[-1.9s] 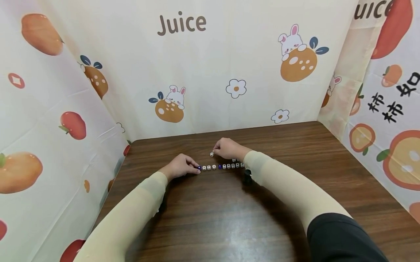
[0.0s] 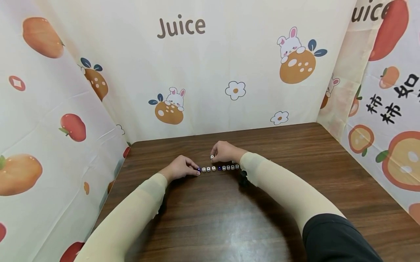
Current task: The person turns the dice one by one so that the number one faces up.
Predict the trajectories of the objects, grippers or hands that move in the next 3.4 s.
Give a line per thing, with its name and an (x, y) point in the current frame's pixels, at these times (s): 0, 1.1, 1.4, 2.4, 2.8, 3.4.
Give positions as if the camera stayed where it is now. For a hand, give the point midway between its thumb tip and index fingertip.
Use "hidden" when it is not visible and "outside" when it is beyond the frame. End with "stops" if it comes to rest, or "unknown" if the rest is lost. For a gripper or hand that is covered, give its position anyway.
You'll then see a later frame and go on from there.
small white die: (212, 156) (214, 156) (220, 153) (248, 153) stops
right hand: (211, 160) (214, 161) (221, 158) (249, 156) stops

